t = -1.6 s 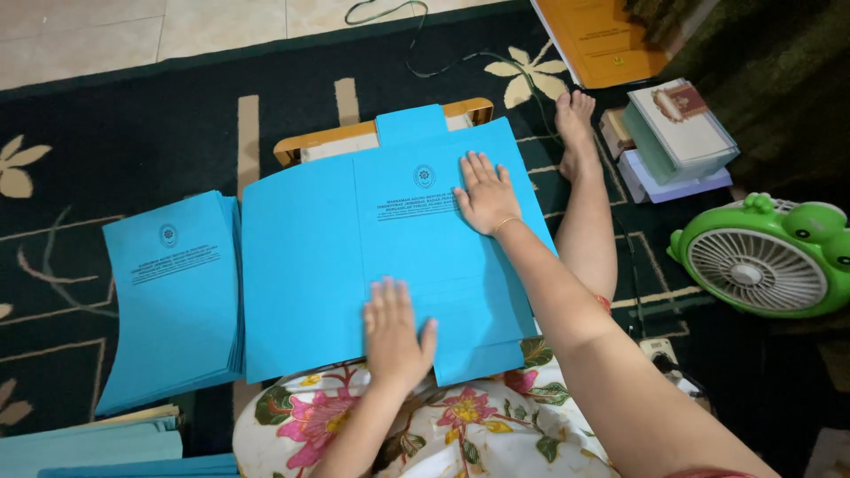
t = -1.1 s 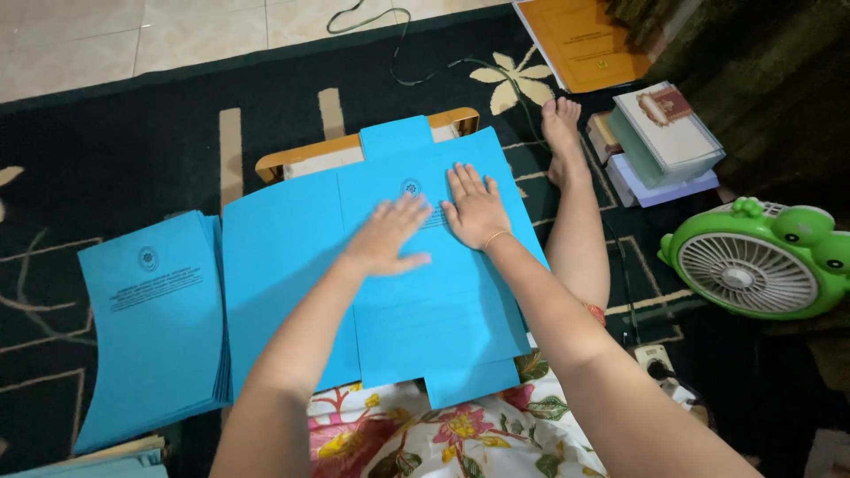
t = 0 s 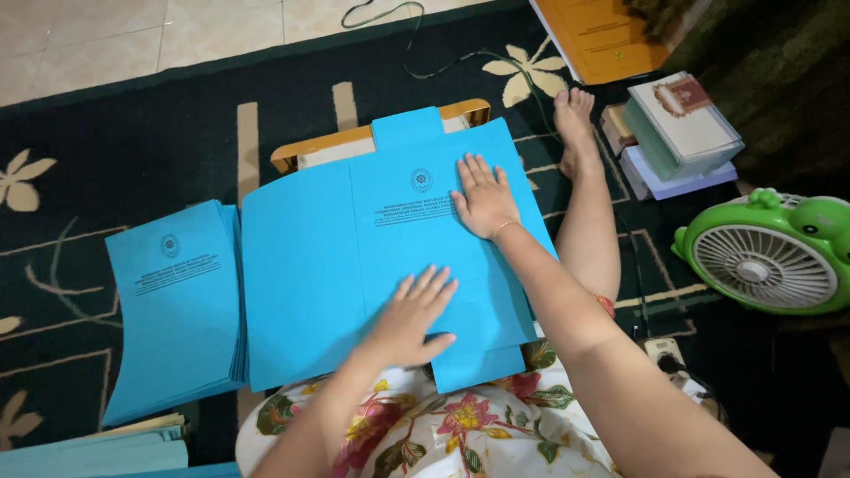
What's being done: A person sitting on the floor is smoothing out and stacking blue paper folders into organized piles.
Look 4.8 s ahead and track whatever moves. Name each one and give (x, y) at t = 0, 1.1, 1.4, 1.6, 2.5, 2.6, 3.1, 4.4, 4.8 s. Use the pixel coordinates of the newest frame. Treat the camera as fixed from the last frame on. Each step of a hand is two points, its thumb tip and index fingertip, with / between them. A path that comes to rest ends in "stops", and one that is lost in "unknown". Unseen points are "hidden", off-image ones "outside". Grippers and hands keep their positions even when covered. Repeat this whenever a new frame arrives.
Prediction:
blue paper folder: (442, 246) (438, 253) (444, 264) (439, 262) (226, 387) (150, 472) outside outside outside
blue paper folder: (305, 272) (305, 272) (305, 272) (305, 272) (305, 272) (305, 272) (305, 272) (394, 254) (384, 257)
left hand: (452, 338)/(456, 281) (426, 330)/(389, 301) (387, 340)/(358, 320) (369, 341)/(353, 332) (226, 465)/(216, 450) outside outside (424, 291)/(381, 256) (429, 288)/(382, 254)
right hand: (454, 192)/(461, 164) (459, 199)/(474, 192) (494, 220)/(504, 212) (536, 284)/(548, 277) (354, 367)/(345, 339) (290, 409)/(277, 383) outside (475, 246)/(512, 221) (450, 144)/(480, 132)

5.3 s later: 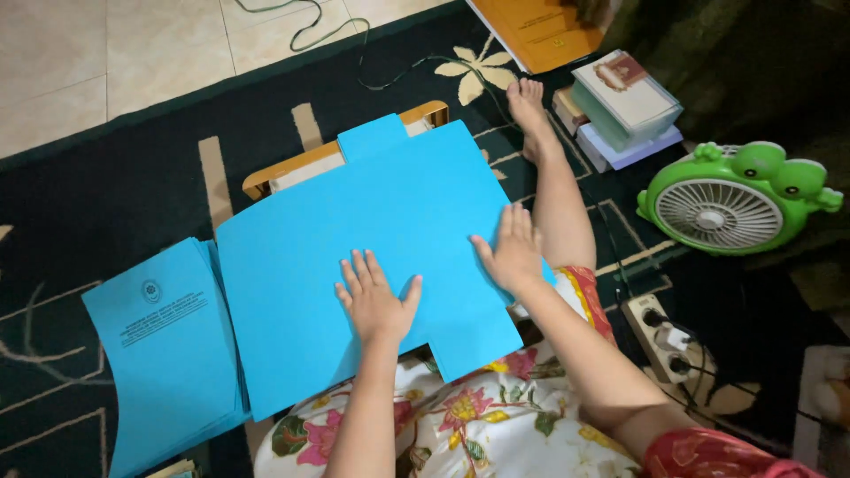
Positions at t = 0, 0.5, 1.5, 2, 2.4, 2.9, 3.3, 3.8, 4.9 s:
blue paper folder: (379, 259) (381, 273) (371, 250) (363, 284) (367, 304) (369, 298) (375, 299) (377, 283) (377, 241)
left hand: (418, 279)/(368, 255) (418, 283)/(366, 260) (420, 287)/(368, 264) (410, 281)/(359, 255) (409, 282)/(359, 255) (388, 277)/(360, 255) (383, 279)/(359, 255) (381, 260)/(351, 240) (367, 156)/(349, 160)
right hand: (474, 234)/(508, 209) (487, 252)/(523, 211) (407, 179)/(427, 147) (500, 300)/(496, 258) (504, 356)/(503, 278) (454, 275)/(474, 237) (405, 315)/(395, 276) (451, 269)/(467, 196) (449, 270)/(452, 209)

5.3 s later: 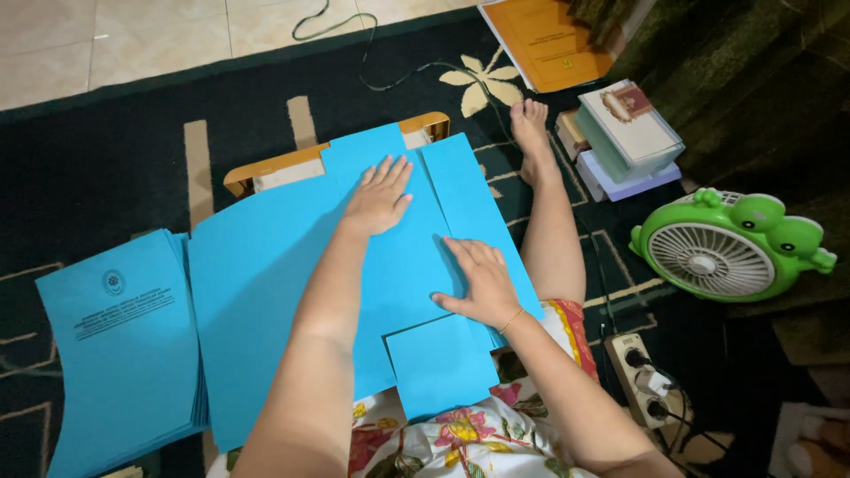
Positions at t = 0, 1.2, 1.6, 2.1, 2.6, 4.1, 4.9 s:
blue paper folder: (361, 281) (347, 278) (332, 293) (382, 288) (397, 265) (398, 254) (402, 254)
left hand: (409, 196)/(409, 166) (236, 384)/(216, 398) (156, 424)/(135, 423) (408, 409)/(366, 352) (392, 301)/(356, 269) (385, 295)/(362, 263) (385, 299)/(364, 266)
right hand: (433, 300)/(443, 237) (429, 299)/(435, 243) (426, 299)/(432, 243) (435, 270)/(441, 232) (440, 257)/(439, 219) (407, 329)/(404, 285) (424, 188)/(435, 161)

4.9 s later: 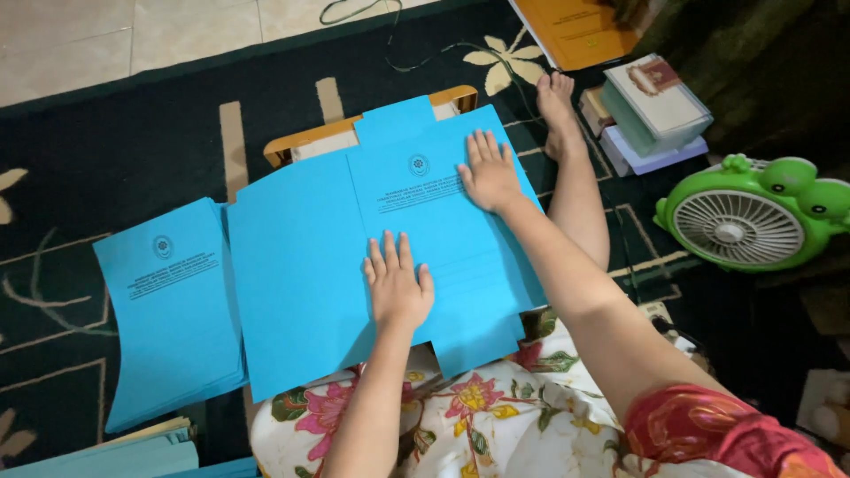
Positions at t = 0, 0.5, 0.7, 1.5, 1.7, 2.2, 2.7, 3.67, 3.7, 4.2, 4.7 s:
left hand: (424, 270)/(403, 238) (420, 266)/(402, 234) (422, 266)/(403, 235) (432, 205)/(413, 180) (438, 181)/(417, 151) (407, 250)/(367, 227) (461, 278)/(448, 239) (427, 295)/(397, 265) (435, 302)/(406, 270) (444, 235)/(456, 212) (412, 178)/(375, 160)
right hand: (460, 165)/(470, 139) (477, 294)/(485, 254) (439, 257)/(438, 221) (459, 206)/(470, 177) (459, 204)/(467, 177) (457, 205)/(467, 177) (457, 207)/(466, 179) (455, 209)/(464, 180) (455, 209)/(464, 180) (466, 204)/(470, 181) (463, 205)/(472, 180)

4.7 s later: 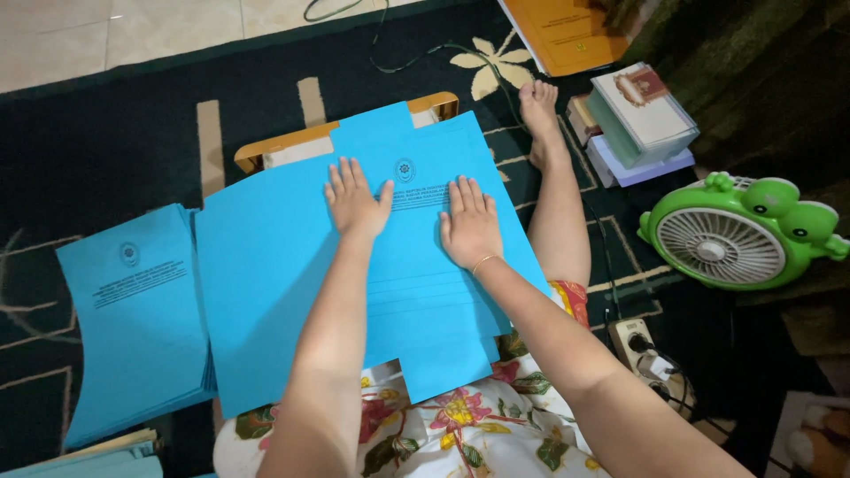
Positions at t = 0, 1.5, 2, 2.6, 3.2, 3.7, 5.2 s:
blue paper folder: (418, 242) outside outside outside stops
blue paper folder: (266, 279) (266, 279) (266, 279) (266, 279) (370, 261) (362, 259) (373, 256)
left hand: (391, 183)/(354, 163) outside outside (371, 305)/(326, 275) (406, 290)/(359, 256) (407, 287)/(358, 253) (413, 292)/(365, 256)
right hand: (443, 212)/(454, 185) (245, 470)/(224, 438) outside (461, 252)/(486, 211) (426, 197)/(468, 162) (424, 167)/(456, 141) (406, 149)/(430, 121)

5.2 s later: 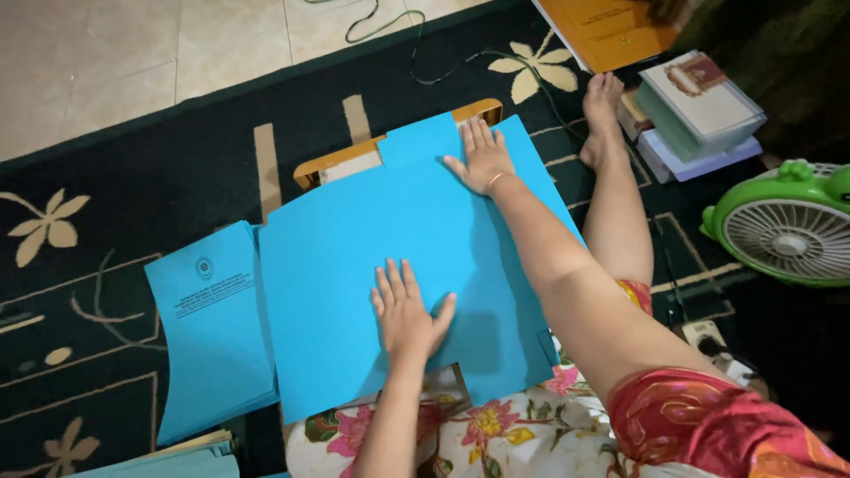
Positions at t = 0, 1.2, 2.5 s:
left hand: (453, 298)/(404, 263) (439, 283)/(390, 251) (417, 275)/(389, 246)
right hand: (442, 156)/(465, 127) (528, 359)/(534, 291) (476, 299)/(498, 218)

